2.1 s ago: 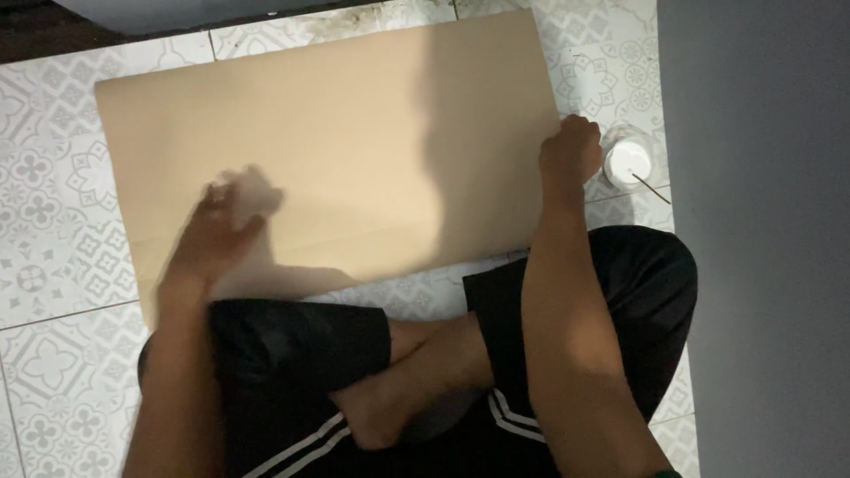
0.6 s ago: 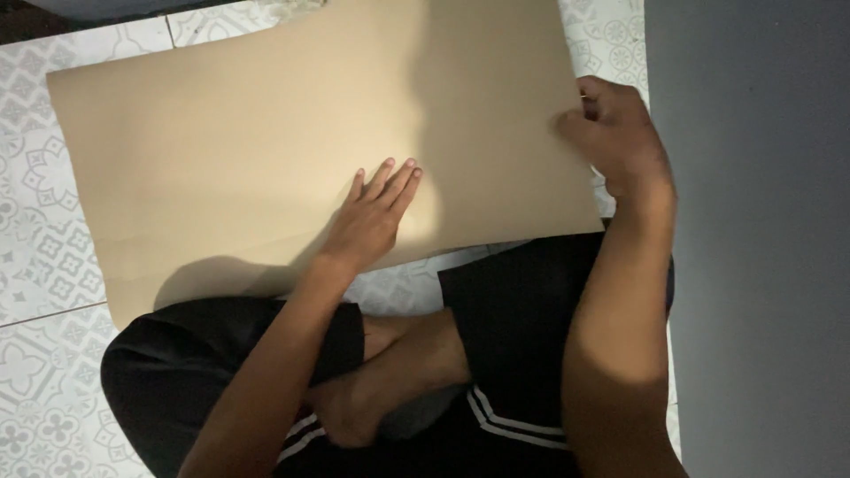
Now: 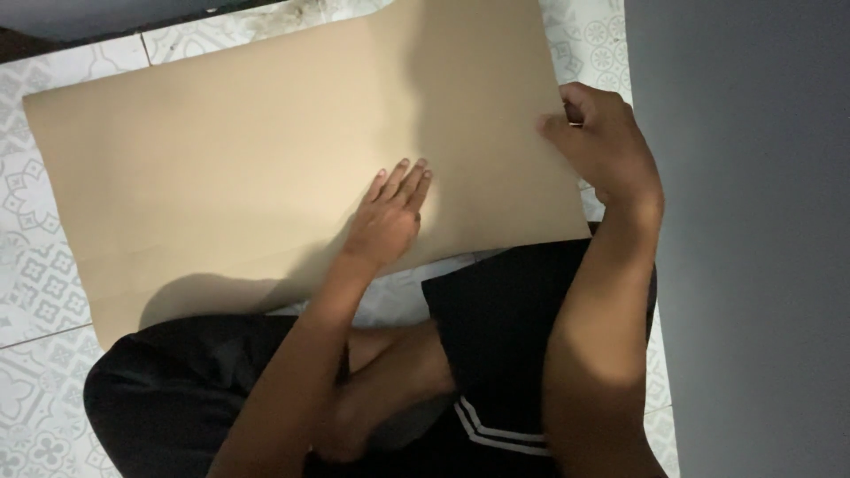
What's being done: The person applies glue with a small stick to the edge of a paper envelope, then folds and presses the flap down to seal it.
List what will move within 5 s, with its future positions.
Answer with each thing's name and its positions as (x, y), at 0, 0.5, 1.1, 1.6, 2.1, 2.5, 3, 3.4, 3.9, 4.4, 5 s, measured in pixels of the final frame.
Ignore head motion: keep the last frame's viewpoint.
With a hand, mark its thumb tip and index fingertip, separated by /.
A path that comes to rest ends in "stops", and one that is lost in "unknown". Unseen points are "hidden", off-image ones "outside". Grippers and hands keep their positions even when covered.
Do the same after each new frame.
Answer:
brown paper sheet with Paris Baguette logo: (316, 159) (322, 152) (315, 151) (318, 153) (320, 149) (304, 153) (300, 151) (301, 148) (275, 158) (249, 171) (241, 167)
left hand: (414, 210)/(432, 174) (413, 194)/(417, 152) (395, 166)/(395, 119) (394, 159)/(413, 131) (393, 168)/(412, 141) (395, 172)/(413, 141) (392, 167)/(400, 129) (393, 167)/(408, 127) (380, 151)/(384, 117) (284, 182)/(287, 175) (250, 186)/(243, 176)
right hand: (549, 121)/(538, 129) (536, 144)/(526, 132) (506, 154)/(499, 142) (536, 137)/(534, 124) (514, 149)/(516, 138) (484, 152)/(486, 141) (508, 157)/(523, 170) (519, 153)/(518, 151) (407, 172)/(410, 160) (300, 249)/(315, 218) (361, 158)/(393, 115)

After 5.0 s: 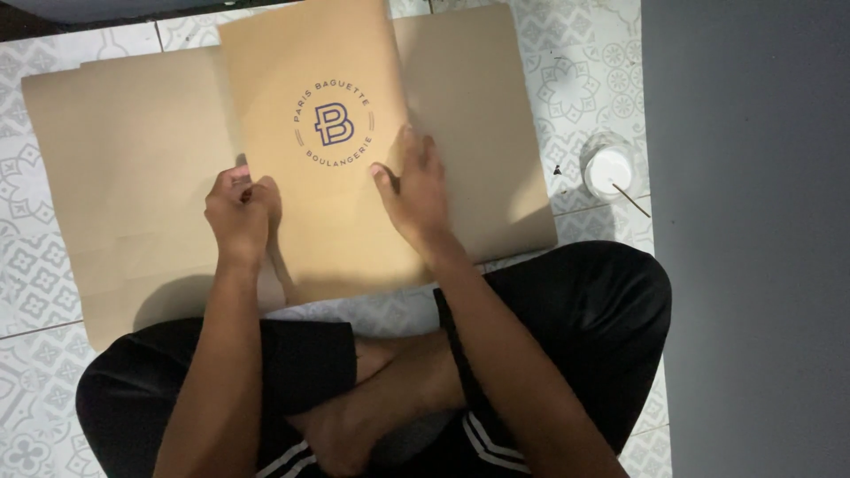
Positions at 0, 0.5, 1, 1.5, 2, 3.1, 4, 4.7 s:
left hand: (258, 187)/(251, 176) (272, 191)/(271, 178) (267, 185)/(260, 167) (287, 185)/(261, 157) (351, 203)/(327, 159) stops
right hand: (377, 166)/(412, 124) (395, 167)/(432, 124) (390, 174)/(407, 124) (395, 174)/(413, 122) (394, 173)/(412, 126) (397, 145)/(413, 103) (425, 103)/(429, 105) (425, 47)/(422, 49)

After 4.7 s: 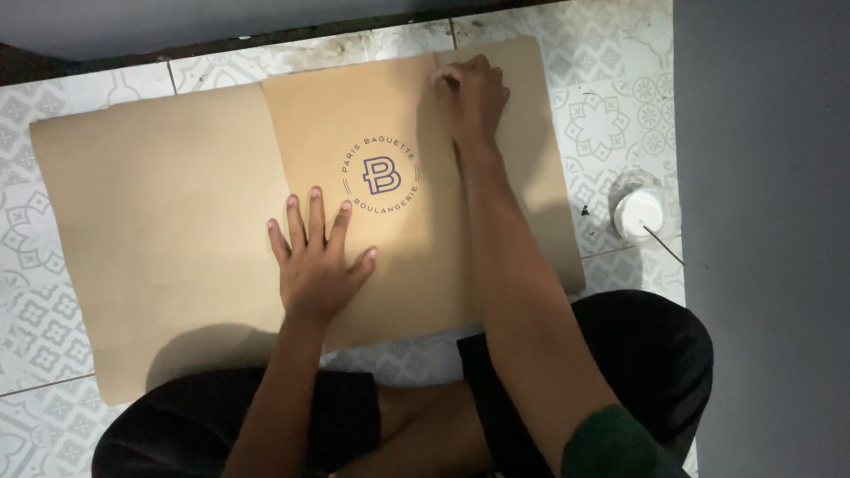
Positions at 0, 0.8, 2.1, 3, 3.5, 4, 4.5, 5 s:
brown paper sheet with Paris Baguette logo: (266, 218) (261, 216) (267, 229) (281, 240) (284, 238) (280, 243) (274, 236) (280, 235)
right hand: (444, 80)/(440, 80) (454, 147)/(465, 148) (467, 267)/(469, 237) (486, 318)/(475, 285) (481, 338)/(481, 296) (491, 317)/(492, 321) (423, 234)/(441, 194) (467, 325)/(465, 278)

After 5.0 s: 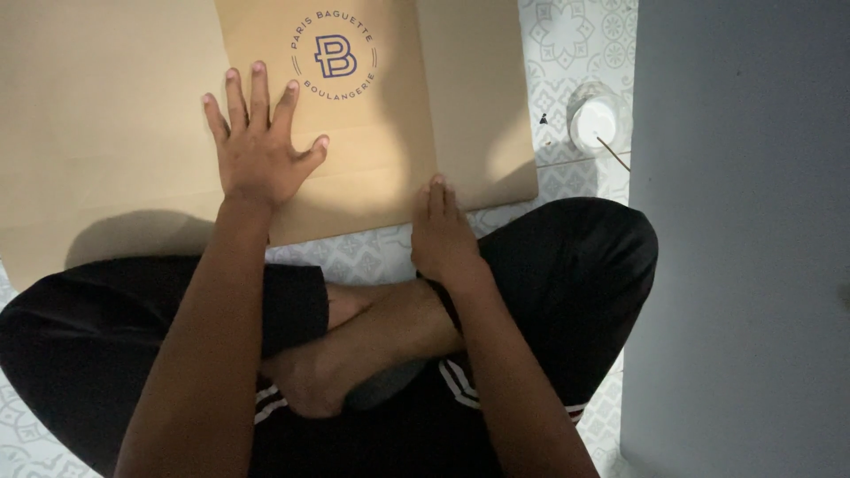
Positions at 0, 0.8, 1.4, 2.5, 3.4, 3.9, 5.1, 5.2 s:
brown paper sheet with Paris Baguette logo: (223, 119) (213, 105) (207, 97) (216, 99) (219, 93) (210, 91) stops
left hand: (323, 143)/(293, 83) (326, 141)/(294, 89) (323, 141)/(295, 87) (422, 44)/outside outside (370, 59)/(370, 7) (384, 59)/(372, 10) (383, 60)/(372, 11)
right hand: (426, 236)/(425, 189) (414, 268)/(428, 242) (383, 156)/(422, 115) (379, 165)/(421, 119) (380, 166)/(420, 117) (361, 66)/(399, 24) (414, 261)/(424, 218) (412, 264)/(425, 220)

